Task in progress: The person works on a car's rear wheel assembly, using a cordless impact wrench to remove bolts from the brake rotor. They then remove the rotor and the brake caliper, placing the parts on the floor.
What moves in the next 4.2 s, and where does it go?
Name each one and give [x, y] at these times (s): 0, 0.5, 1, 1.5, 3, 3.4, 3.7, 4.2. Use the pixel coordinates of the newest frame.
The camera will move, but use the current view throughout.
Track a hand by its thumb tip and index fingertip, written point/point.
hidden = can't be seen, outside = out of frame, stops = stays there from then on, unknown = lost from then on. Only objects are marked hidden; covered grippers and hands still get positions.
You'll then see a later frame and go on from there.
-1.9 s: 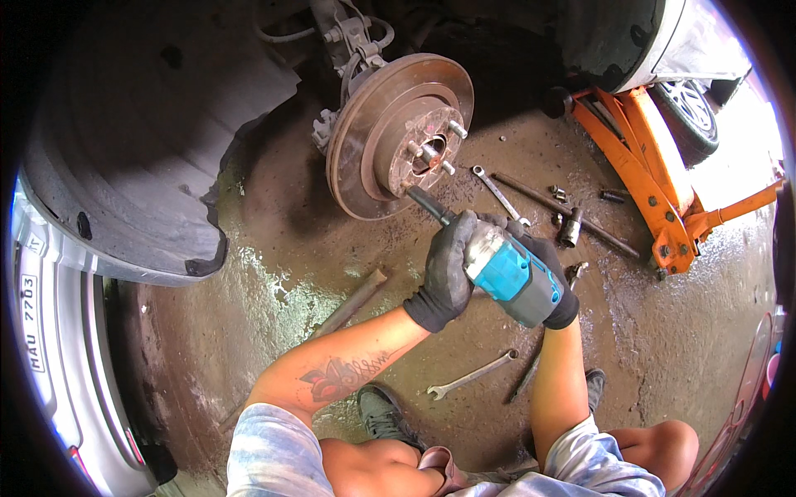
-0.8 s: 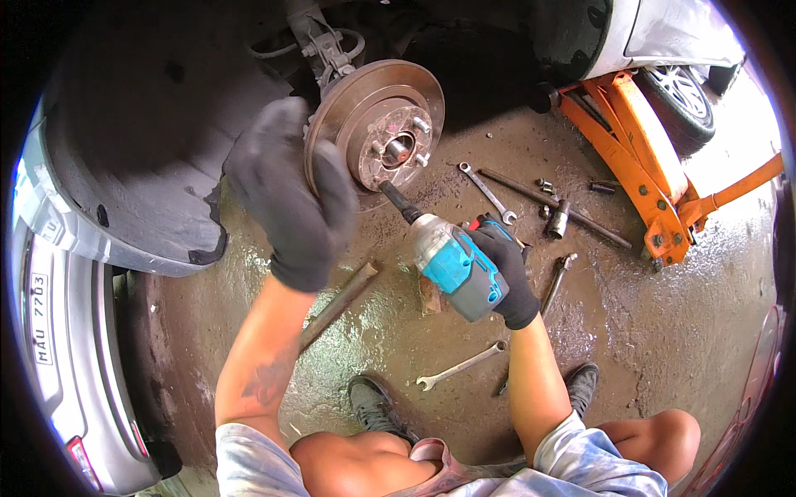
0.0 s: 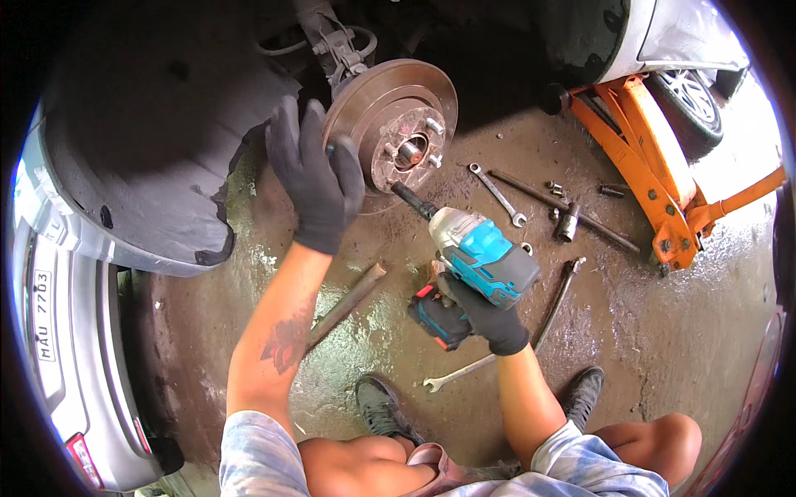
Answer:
teal cordless impact wrench: [476, 255] [499, 244] [501, 245] [498, 251] [487, 241] [504, 256] [501, 248] [502, 245]
left hand: [346, 145]/[323, 112] [472, 242]/[493, 251] [476, 247]/[501, 235] [468, 251]/[491, 225] [463, 233]/[484, 217] [459, 220]/[475, 211] [453, 212]/[471, 209] [455, 213]/[472, 216]
right hand: [447, 289]/[445, 268] [466, 278]/[469, 260] [473, 279]/[477, 257] [475, 284]/[479, 259] [462, 263]/[465, 256] [472, 280]/[471, 263] [468, 272]/[470, 254] [470, 270]/[469, 259]

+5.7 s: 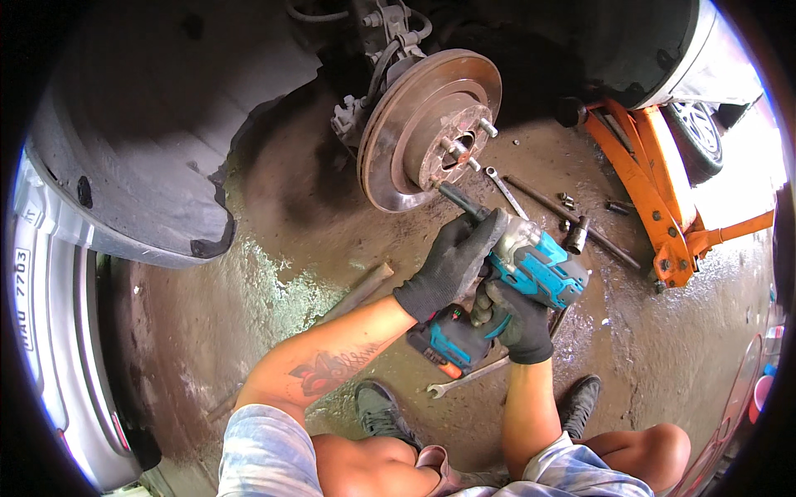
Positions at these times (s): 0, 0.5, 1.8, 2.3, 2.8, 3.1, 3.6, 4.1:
teal cordless impact wrench: [530, 261] [525, 272] [531, 278] [533, 272] [541, 271] [537, 270] [523, 284] [525, 287]
left hand: [494, 219]/[501, 233] [490, 194]/[514, 218] [519, 220]/[529, 242] [499, 225]/[508, 239] [500, 217]/[512, 230] [501, 215]/[512, 227] [498, 225]/[509, 235] [497, 235]/[510, 231]
right hand: [493, 286]/[485, 273] [500, 279]/[499, 246] [485, 300]/[484, 294] [497, 297]/[496, 278] [499, 293]/[499, 287] [497, 295]/[497, 281] [478, 307]/[475, 298] [479, 307]/[474, 301]

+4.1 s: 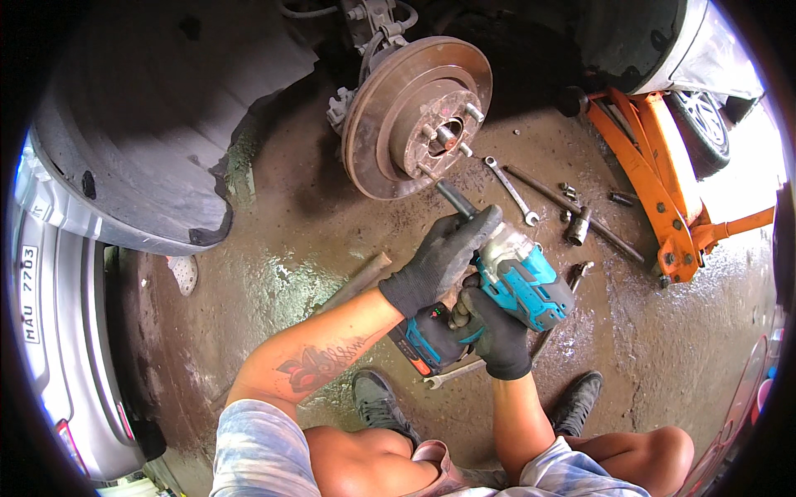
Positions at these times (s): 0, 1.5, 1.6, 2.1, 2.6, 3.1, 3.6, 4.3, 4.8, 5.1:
teal cordless impact wrench: [517, 276] [599, 301] [595, 305] [604, 315] [525, 296] [449, 284] [318, 338] [344, 346] [345, 355] [300, 409]
rusty hex bolt: [429, 174] [478, 207] [481, 225] [471, 233] [503, 267] [335, 245] [402, 202] [497, 145] [481, 122] [469, 129]
left hand: [488, 221]/[504, 219] [454, 219]/[478, 190] [454, 232]/[484, 205] [449, 238]/[477, 217] [503, 262]/[512, 246] [336, 256]/[360, 253] [400, 489]/[409, 476] [379, 298]/[376, 303] [373, 314]/[365, 327] [275, 309]/[338, 334]
right hand: [470, 295]/[466, 290] [604, 337]/[579, 313] [606, 343]/[578, 325] [601, 341]/[588, 325] [508, 331]/[508, 290] [431, 328]/[429, 292] [362, 332]/[361, 296] [497, 160]/[501, 140] [482, 134]/[488, 116] [469, 145]/[472, 125]

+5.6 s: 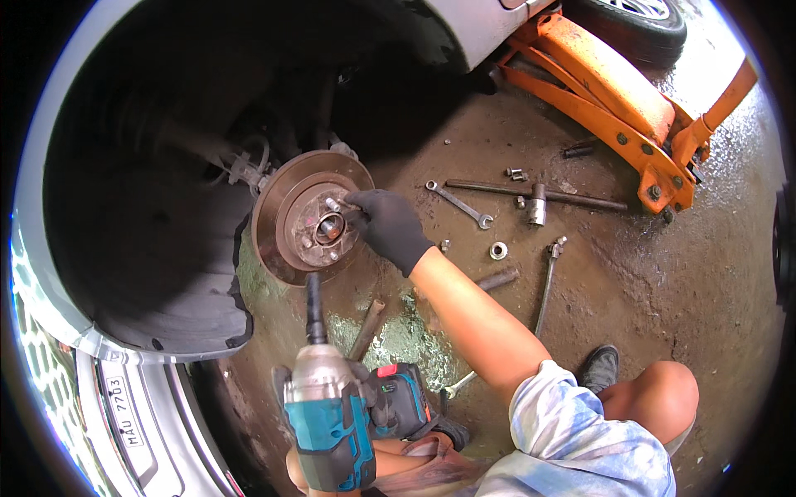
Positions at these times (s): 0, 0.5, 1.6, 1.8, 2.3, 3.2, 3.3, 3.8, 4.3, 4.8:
teal cordless impact wrench: [331, 416] [338, 380] [426, 276] [461, 247] [457, 240] [450, 244] [451, 233] [445, 245] [449, 238] [448, 237]
left hand: [280, 371]/[348, 374] [290, 347]/[355, 350] [359, 270]/[402, 243] [373, 258]/[406, 252] [376, 213]/[401, 203] [373, 218]/[395, 202] [372, 217]/[392, 200] [379, 216]/[423, 209] [380, 210]/[416, 205] [382, 210]/[423, 200]
right hand: [350, 215]/[350, 204] [343, 219]/[359, 222] [416, 321]/[403, 282] [443, 286]/[440, 260] [445, 276]/[440, 250] [444, 260]/[433, 243] [440, 262]/[434, 239] [427, 279]/[426, 257] [442, 269]/[431, 241] [435, 266]/[420, 242]

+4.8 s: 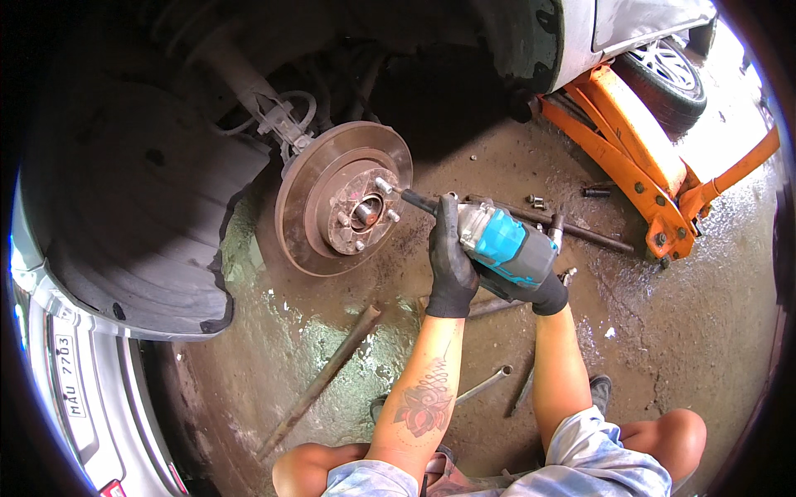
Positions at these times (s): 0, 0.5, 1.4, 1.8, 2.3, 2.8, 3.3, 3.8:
teal cordless impact wrench: [500, 244] [501, 245] [499, 248] [497, 251] [490, 254] [496, 255] [518, 256] [482, 262]
left hand: [434, 202]/[476, 202] [435, 202]/[481, 206] [437, 201]/[472, 205] [431, 204]/[476, 206] [434, 203]/[472, 210] [433, 207]/[477, 211] [445, 212]/[472, 210] [418, 216]/[444, 210]
right hand: [480, 271]/[476, 243] [481, 265]/[472, 240] [480, 268]/[473, 244] [485, 274]/[474, 257] [478, 275]/[474, 246] [483, 273]/[479, 245] [498, 284]/[499, 264] [459, 287]/[464, 261]

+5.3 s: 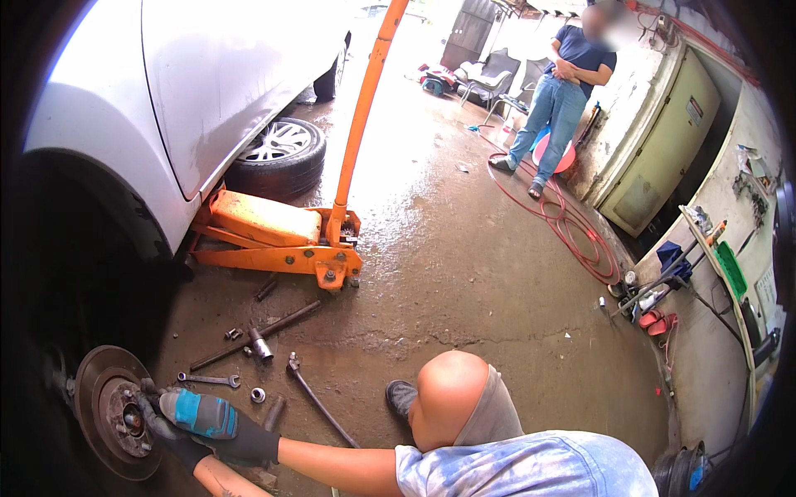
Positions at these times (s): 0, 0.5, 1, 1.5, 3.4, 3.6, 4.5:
teal cordless impact wrench: [197, 413] [215, 388] [215, 394] [224, 377] [225, 389] [228, 395] [224, 379]
left hand: [139, 395]/[143, 381] [160, 387]/[183, 372] [160, 397]/[178, 377] [159, 386]/[178, 372] [150, 403]/[148, 379] stops
right hand: [195, 437]/[176, 408] [215, 424]/[206, 413] [223, 417]/[205, 404] [234, 405]/[228, 397] [232, 418]/[221, 411] [235, 415]/[219, 396] [232, 412]/[225, 404]

